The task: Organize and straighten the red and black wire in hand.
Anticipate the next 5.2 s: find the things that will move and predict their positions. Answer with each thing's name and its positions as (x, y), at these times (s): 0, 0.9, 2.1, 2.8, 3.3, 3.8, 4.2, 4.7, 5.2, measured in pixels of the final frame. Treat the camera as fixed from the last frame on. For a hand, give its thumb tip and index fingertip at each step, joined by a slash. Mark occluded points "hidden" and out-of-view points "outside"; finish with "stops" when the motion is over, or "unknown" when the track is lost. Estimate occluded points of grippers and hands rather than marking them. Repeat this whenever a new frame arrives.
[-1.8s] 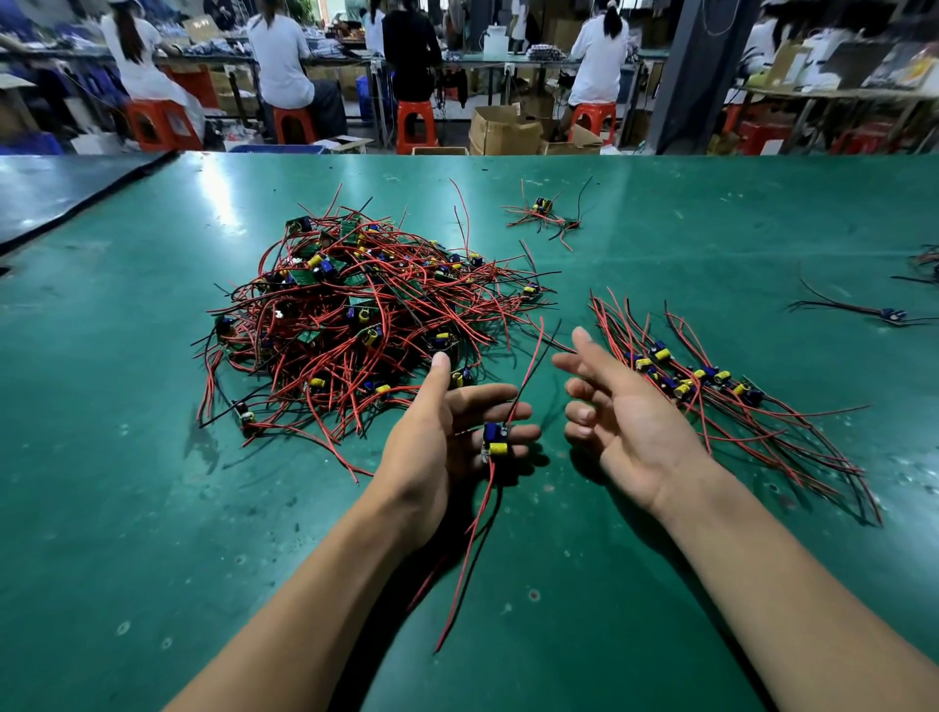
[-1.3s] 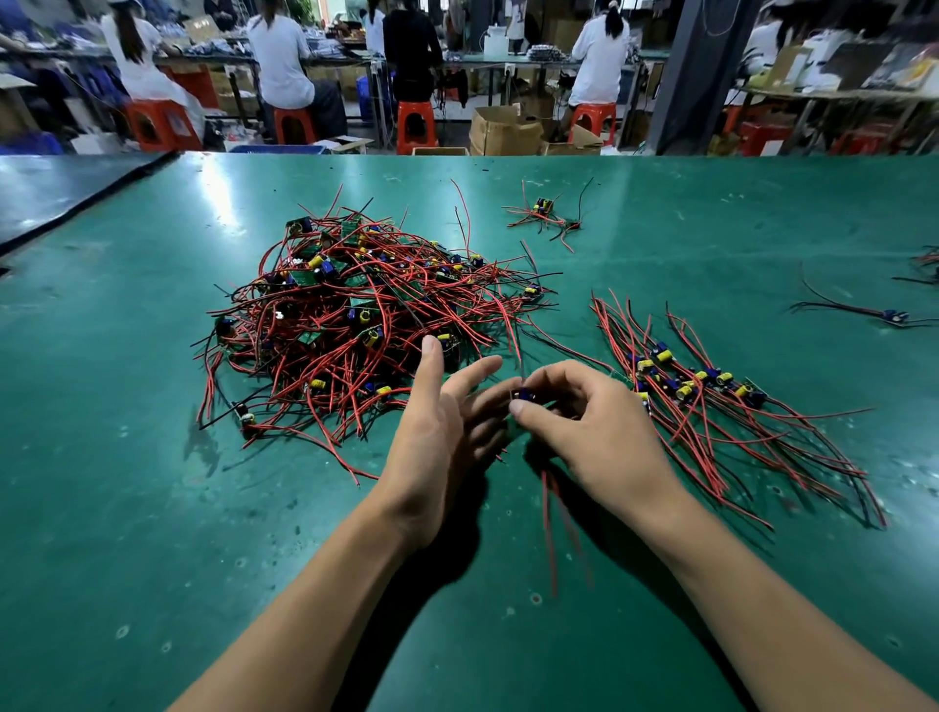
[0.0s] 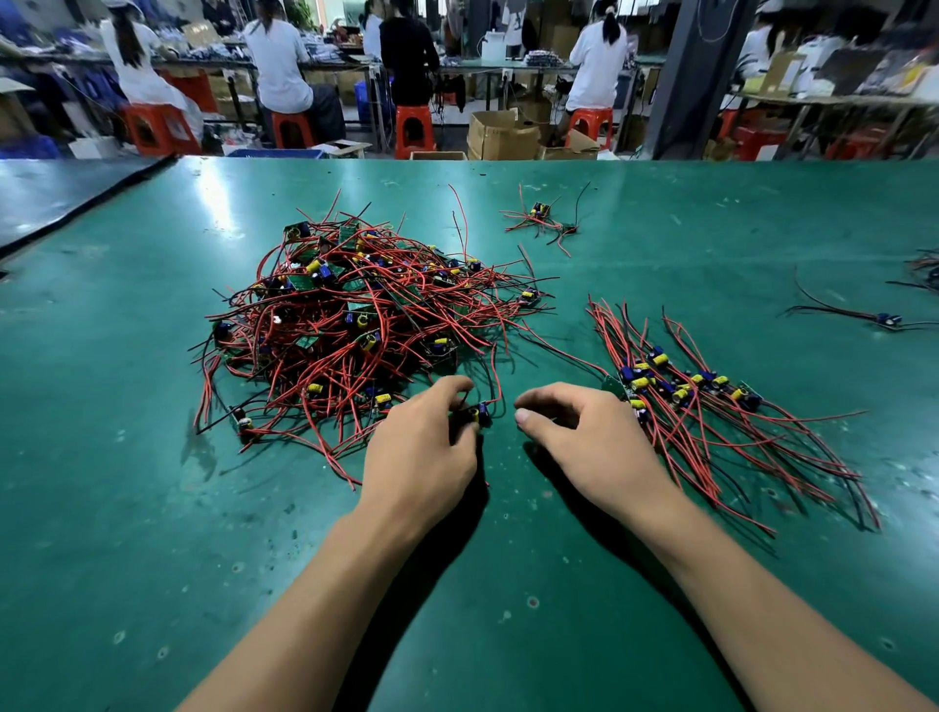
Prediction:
red and black wire with small circuit board: (478, 413) (519, 399) (519, 445) (521, 456) (520, 448) (512, 463) (508, 463) (510, 458) (509, 466)
left hand: (476, 419)/(470, 377) (519, 411)/(504, 402) (517, 422)/(536, 434) (519, 428)/(536, 434) (514, 424)/(530, 437) (521, 446)/(531, 457) (518, 443)/(530, 452) (512, 434)/(525, 445) (519, 442)/(527, 454)
right hand: (519, 412)/(514, 408) (526, 396)/(503, 396) (517, 398)/(537, 409) (509, 420)/(490, 416) (513, 404)/(510, 404) (578, 361)/(573, 360) (594, 338)/(585, 359) (519, 395)/(504, 406) (578, 350)/(561, 361)

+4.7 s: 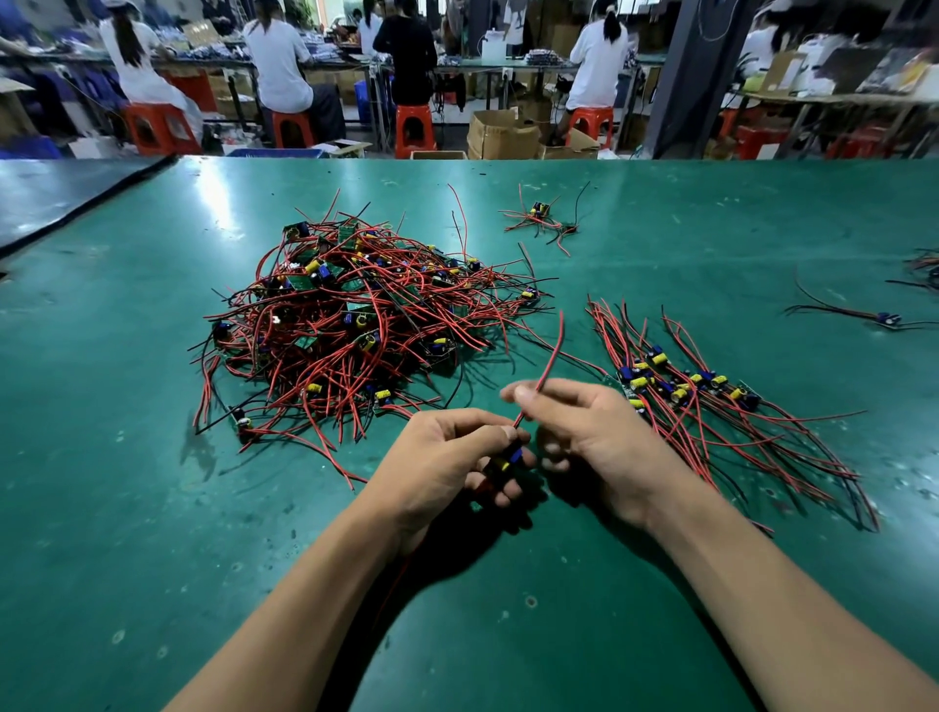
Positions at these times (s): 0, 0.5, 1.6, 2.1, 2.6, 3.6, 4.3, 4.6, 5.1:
red and black wire with small circuit board: (508, 458) (507, 466) (498, 430) (517, 403) (605, 339) hidden hidden hidden hidden
red and black wire with small circuit board: (380, 395) (380, 395) (380, 395) (380, 395) (411, 393) (473, 389) (545, 356) (541, 364) (529, 391)
left hand: (510, 434)/(523, 444) (517, 442)/(525, 454) (483, 396)/(499, 385) (487, 402)/(501, 369) (405, 355)/(473, 374) (468, 433)/(468, 419) (480, 403)/(454, 394) (486, 419)/(459, 407) (514, 412)/(537, 421)
right hand: (517, 394)/(502, 406) (576, 349)/(559, 361) (499, 430)/(487, 423) (515, 403)/(502, 385) (593, 340)/(602, 335) (540, 394)/(535, 383) (523, 374)/(526, 387) (550, 354)/(551, 359) (553, 354)/(533, 378)

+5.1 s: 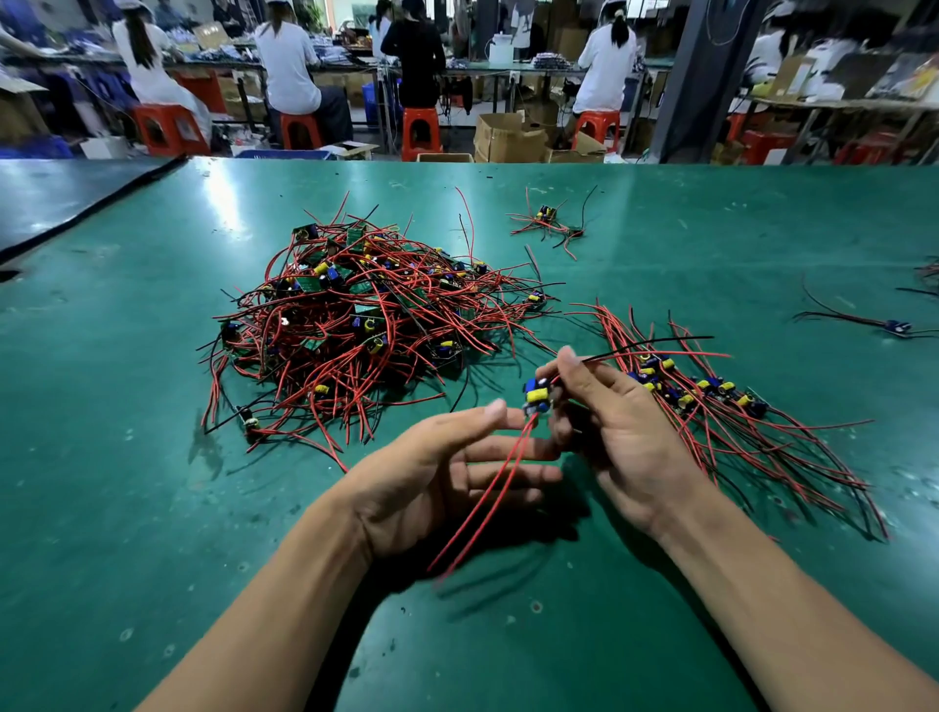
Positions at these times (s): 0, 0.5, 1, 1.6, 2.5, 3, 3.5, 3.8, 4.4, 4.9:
red and black wire with small circuit board: (537, 395) (519, 455) (510, 468) (505, 482) (509, 482) (503, 489) (494, 464) (491, 467) (499, 483) (503, 443)
left hand: (522, 416)/(544, 425) (533, 442)/(540, 444) (525, 449)/(533, 451) (525, 447)/(530, 464) (542, 461)/(543, 474) (536, 467)/(540, 481) (514, 435)/(525, 449) (519, 440)/(525, 460) (535, 463)/(536, 481) (504, 397)/(527, 415)
right hand: (561, 358)/(541, 382) (514, 396)/(520, 428) (524, 388)/(538, 414) (531, 389)/(518, 406) (597, 341)/(597, 376) (604, 336)/(599, 370) (516, 400)/(499, 418) (551, 367)/(536, 388) (603, 342)/(616, 385) (599, 337)/(548, 370)

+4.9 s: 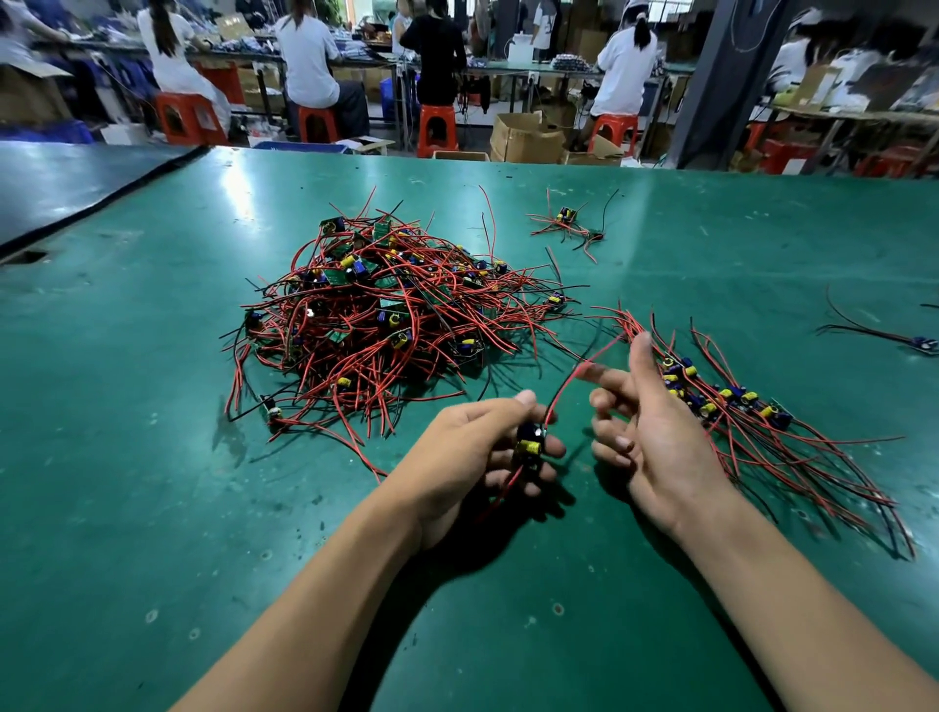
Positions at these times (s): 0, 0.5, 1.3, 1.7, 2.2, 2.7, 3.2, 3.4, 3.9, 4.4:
red and black wire with small circuit board: (530, 445) (525, 375) (560, 444) (561, 456) (540, 445) (539, 456) (538, 458) (526, 449) (528, 416) (552, 410)
left hand: (531, 398)/(553, 417) (516, 381)/(526, 357) (552, 398)/(573, 422) (561, 430)/(550, 433) (538, 425)/(560, 442) (546, 439)/(557, 457) (548, 441)/(559, 458) (534, 414)/(545, 432) (445, 347)/(526, 385) (480, 352)/(547, 374)
right hand: (629, 342)/(573, 374) (531, 410)/(547, 407) (560, 402)/(578, 439) (547, 403)/(558, 431) (541, 418)/(525, 423) (583, 388)/(570, 387) (638, 351)/(620, 358) (647, 339)/(618, 353) (580, 362)/(572, 370) (533, 413)/(545, 380)

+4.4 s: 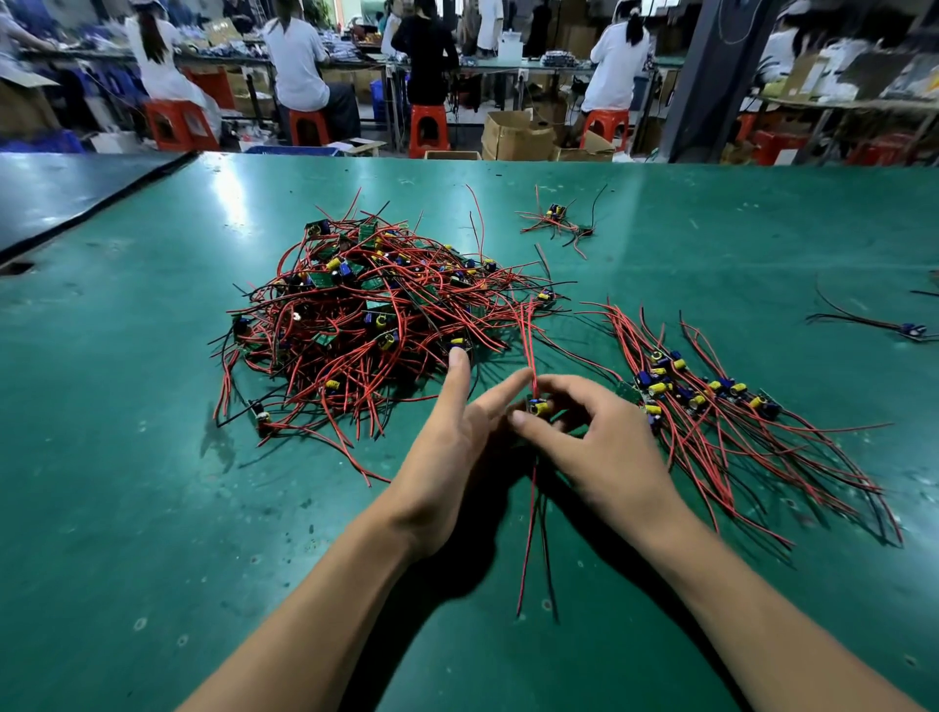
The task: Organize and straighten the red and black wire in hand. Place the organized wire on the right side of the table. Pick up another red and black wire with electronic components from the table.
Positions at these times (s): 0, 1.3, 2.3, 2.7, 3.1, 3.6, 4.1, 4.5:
red and black wire with small circuit board: (538, 407) (657, 389) hidden hidden hidden hidden hidden hidden
red and black wire with small circuit board: (458, 344) (458, 344) (590, 368) (555, 425) (536, 454) (547, 452) (536, 456) (528, 464)
left hand: (463, 352)/(533, 371) (497, 410)/(496, 416) (531, 414)/(543, 412) (538, 404)/(553, 416) (543, 435)/(524, 404) (553, 435)/(543, 403) (546, 431)/(560, 443) (541, 435)/(551, 449)
right hand: (520, 411)/(532, 378) (544, 413)/(549, 410) (611, 329)/(569, 370) (553, 380)/(530, 418) (520, 414)/(510, 405) (550, 371)/(509, 390) (540, 377)/(499, 395) (529, 402)/(512, 416)

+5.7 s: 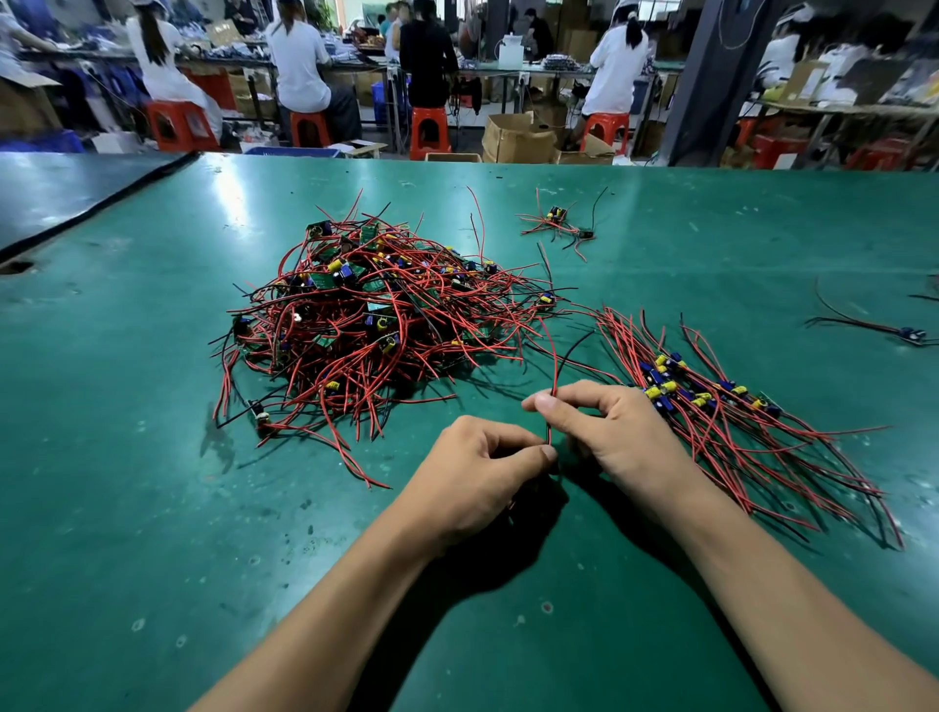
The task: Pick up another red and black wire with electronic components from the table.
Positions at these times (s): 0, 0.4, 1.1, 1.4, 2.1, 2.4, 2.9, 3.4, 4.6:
red and black wire with small circuit board: (525, 484) (538, 495) (530, 489) (520, 465) (521, 484) (520, 485) (514, 477) (515, 482) (510, 393)
left hand: (555, 449)/(552, 476) (567, 471)/(572, 488) (557, 458)/(560, 477) (531, 424)/(541, 454) (551, 449)/(556, 466) (548, 453)/(557, 474) (538, 446)/(548, 464) (541, 453)/(550, 469) (488, 382)/(506, 366)
right hand: (536, 402)/(526, 409) (581, 351)/(559, 378) (616, 334)/(609, 361) (519, 402)/(511, 423) (580, 371)/(571, 376) (592, 367)/(590, 365) (616, 343)/(599, 360) (623, 340)/(614, 362) (540, 408)/(547, 387)

